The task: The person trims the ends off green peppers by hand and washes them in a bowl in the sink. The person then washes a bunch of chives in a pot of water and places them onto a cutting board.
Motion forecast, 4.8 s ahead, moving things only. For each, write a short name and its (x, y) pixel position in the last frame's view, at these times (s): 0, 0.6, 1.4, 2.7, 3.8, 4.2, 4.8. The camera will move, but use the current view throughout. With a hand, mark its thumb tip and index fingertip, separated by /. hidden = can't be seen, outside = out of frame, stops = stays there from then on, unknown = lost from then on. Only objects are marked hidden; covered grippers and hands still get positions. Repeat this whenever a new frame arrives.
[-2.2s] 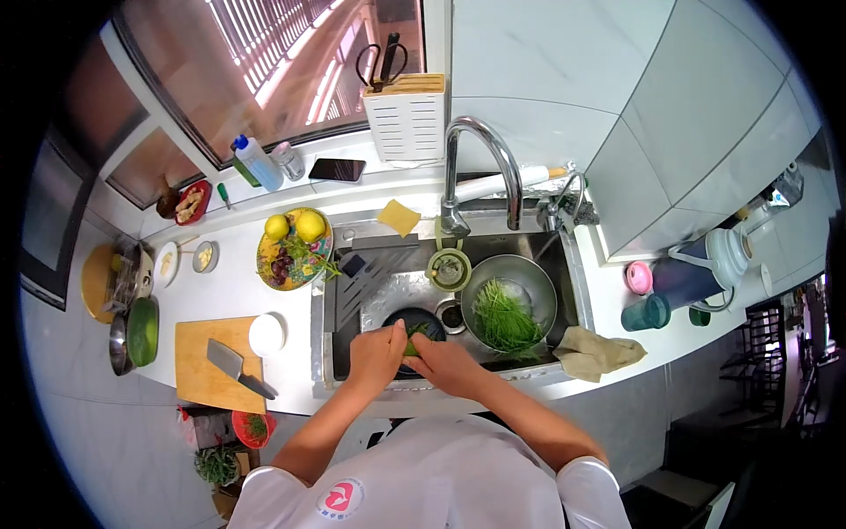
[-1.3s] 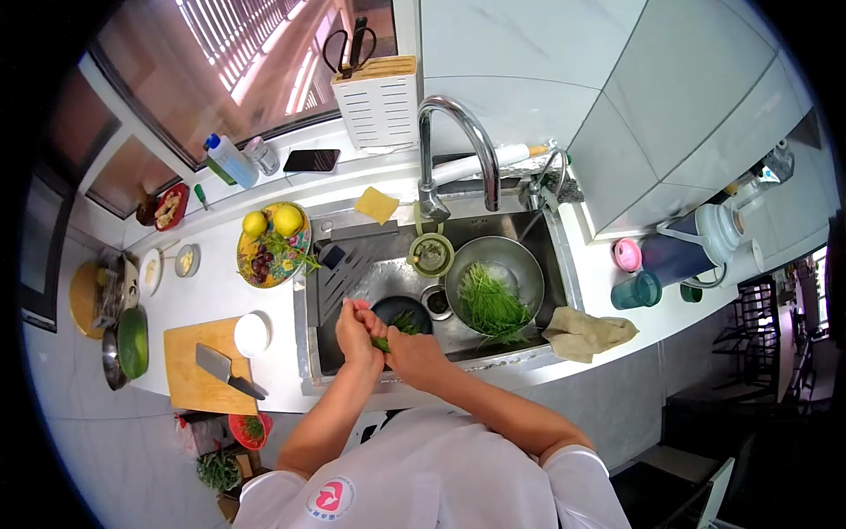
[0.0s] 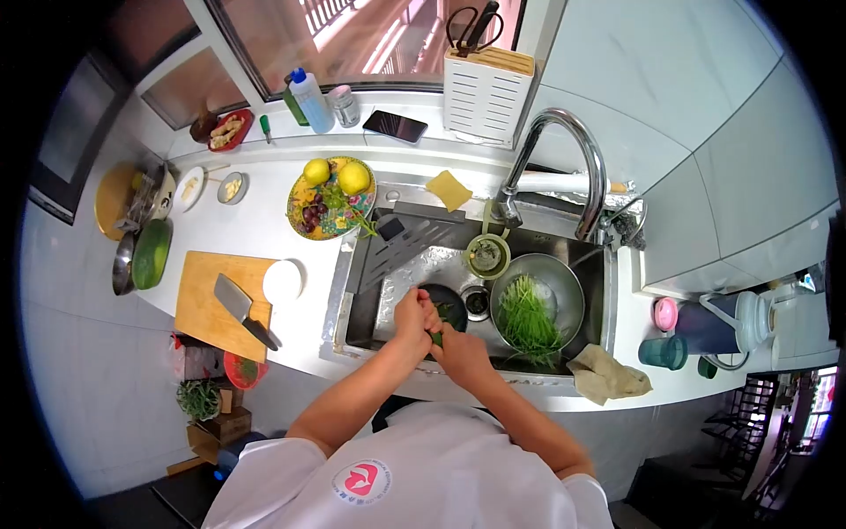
bunch of green peppers: (438, 337) (437, 318) (437, 318) (437, 318) (433, 293) (429, 295) (421, 293)
dark blue bowl: (439, 312) (439, 312) (432, 318) (431, 314) (433, 292) stops
chrome gooseneck faucet: (578, 130) (578, 130) (582, 132) (534, 120) stops
left hand: (416, 285)/(426, 297) (411, 294)/(424, 304) (403, 303)/(411, 317) (400, 312)/(393, 307) (403, 304)/(412, 310) (407, 306)/(419, 312) (433, 278)/(451, 285)
right hand: (431, 347)/(443, 343) (437, 356)/(449, 357) (596, 251)/(587, 260) (496, 226)/(495, 229) (518, 233)/(517, 223) (488, 271)/(480, 270) (448, 274)/(435, 280)

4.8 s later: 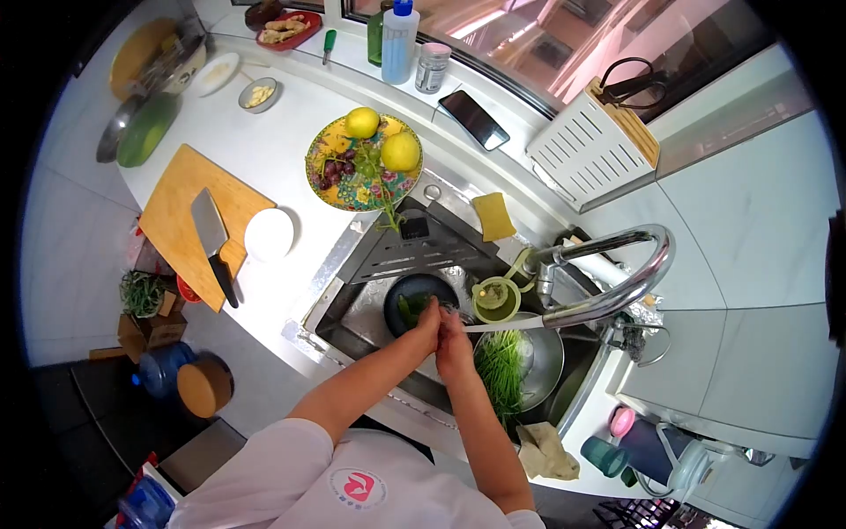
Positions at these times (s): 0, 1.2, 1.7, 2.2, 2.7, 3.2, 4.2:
bunch of green peppers: (414, 307) (424, 305) (434, 307) (433, 314) (409, 303) (411, 315) (417, 300)
left hand: (432, 296)/(448, 313) (419, 311)/(409, 303) (426, 325)/(442, 303) (429, 313)/(431, 301) (422, 295)/(411, 313) (416, 311)/(417, 311) (410, 311)/(404, 287)
right hand: (456, 312)/(439, 309) (432, 322)/(447, 302) (438, 330)/(446, 318) (542, 289)/(537, 286) (421, 325)/(428, 308) (427, 322)/(439, 319) (416, 316)/(424, 303)

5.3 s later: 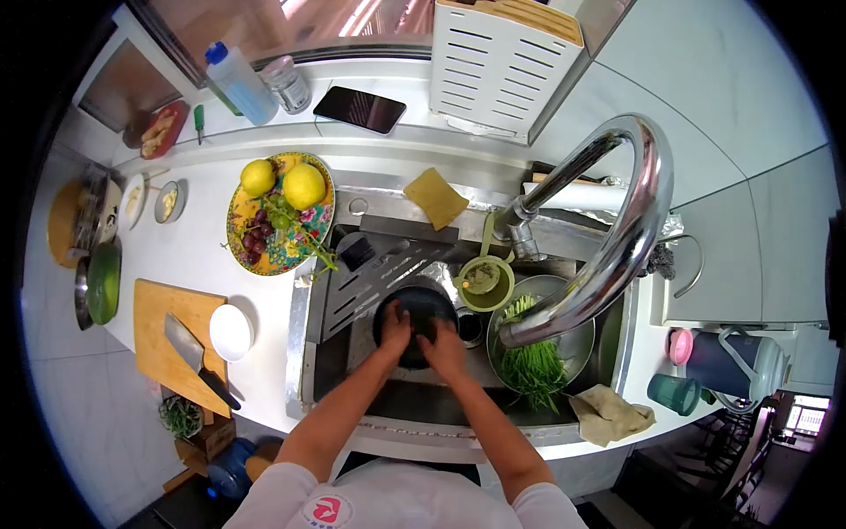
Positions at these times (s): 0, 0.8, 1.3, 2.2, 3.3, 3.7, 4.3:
bunch of green peppers: (418, 323) (407, 319) (423, 328) (406, 315) (403, 332) (404, 322) (411, 318)
left hand: (404, 313)/(396, 301) (409, 331)/(405, 322) (409, 321)/(412, 341) (416, 314)/(415, 317) (419, 330)/(412, 324) (418, 315)/(405, 315) (402, 318)/(399, 311)
right hand: (422, 341)/(433, 330) (414, 340)/(419, 315) (430, 342)/(437, 324) (412, 331)/(414, 320) (416, 343)/(421, 334) (425, 336)/(433, 328) (420, 329)/(427, 323)

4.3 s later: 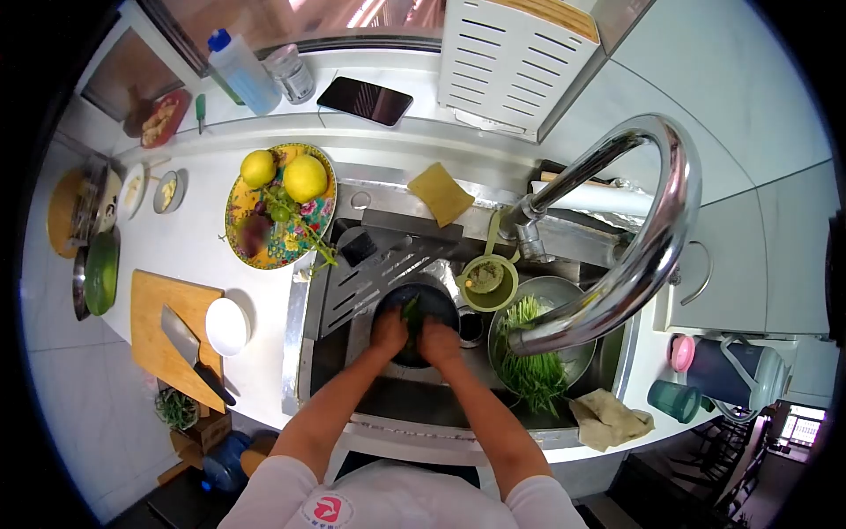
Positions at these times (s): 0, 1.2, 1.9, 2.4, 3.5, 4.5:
bunch of green peppers: (411, 316) (416, 328) (404, 320) (398, 347) (364, 382) (369, 385)
dark blue bowl: (416, 323) (416, 323) (416, 323) (416, 323) (413, 339) (555, 362)
left hand: (403, 316)/(399, 308) (399, 329)/(391, 315) (416, 316)/(410, 319) (406, 341)/(407, 339) (371, 380)/(379, 366) (376, 383)/(385, 370)
right hand: (420, 328)/(428, 322) (438, 363)/(443, 345) (405, 344)/(421, 320) (420, 372)/(426, 352) (438, 355)/(443, 341) (567, 389)/(569, 377)

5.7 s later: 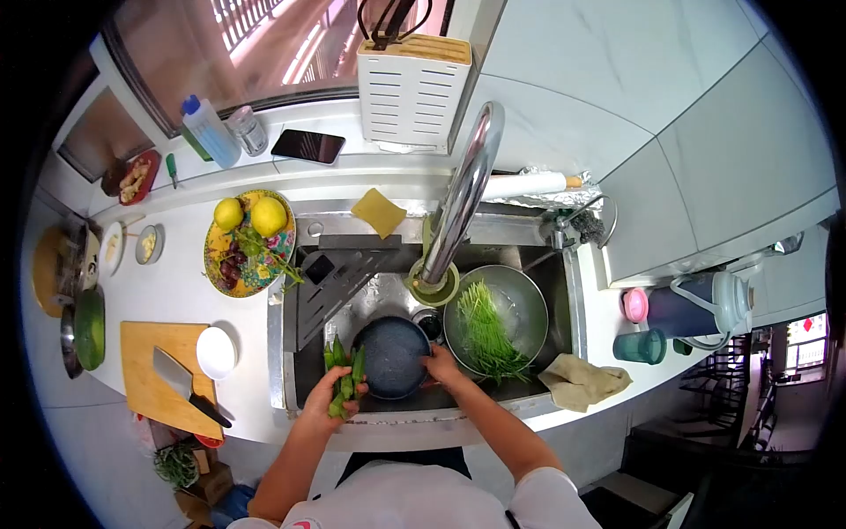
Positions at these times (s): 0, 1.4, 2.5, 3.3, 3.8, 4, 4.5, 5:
bunch of green peppers: (342, 372) (353, 379) (380, 339) (372, 339) (383, 340) (385, 345) stops
dark blue bowl: (391, 357) (375, 341) stops
left hand: (348, 370)/(358, 373) (356, 369)/(366, 373) (368, 344)/(362, 341) (372, 343)/(363, 336) (392, 356)/(385, 325) (389, 357)/(383, 325) (389, 347)/(381, 329) (382, 346)/(373, 335)
right hand: (419, 357)/(420, 348) (464, 272)/(462, 264) (395, 334)/(396, 327) (383, 363)/(387, 340) (478, 261)/(476, 262) (479, 256)/(476, 262) (470, 239)/(465, 247) (404, 339)/(406, 332)

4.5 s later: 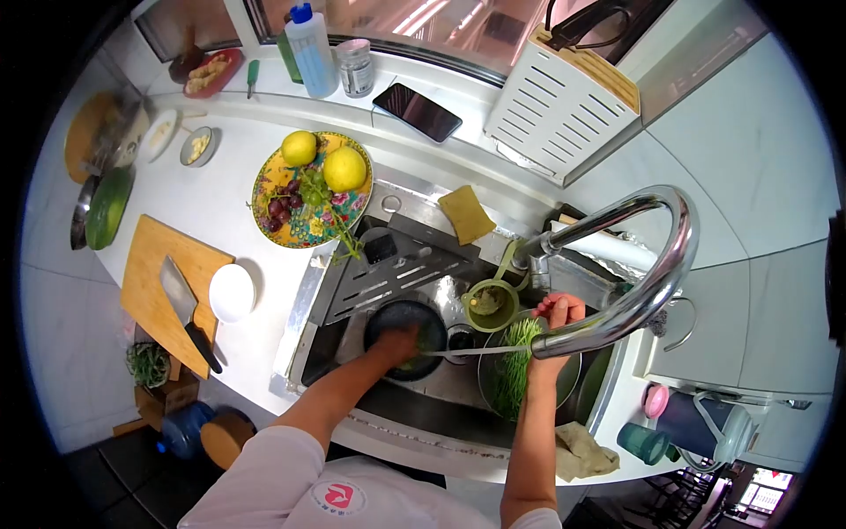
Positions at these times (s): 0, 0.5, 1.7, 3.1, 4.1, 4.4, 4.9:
bunch of green peppers: (415, 350) (409, 352) (417, 344) (416, 343) (402, 355) (408, 343) (398, 345)
left hand: (416, 350)/(414, 327) (409, 346)/(403, 330) (415, 334)/(407, 326) (404, 325)/(393, 324) (405, 333)/(409, 333) (404, 327)/(402, 326) (401, 326)/(405, 318)
right hand: (565, 298)/(554, 302) (442, 357)/(445, 349) (430, 326)/(427, 337) (411, 355)/(424, 337) (403, 346)/(414, 336) (406, 340)/(419, 335) (402, 352)/(412, 327)

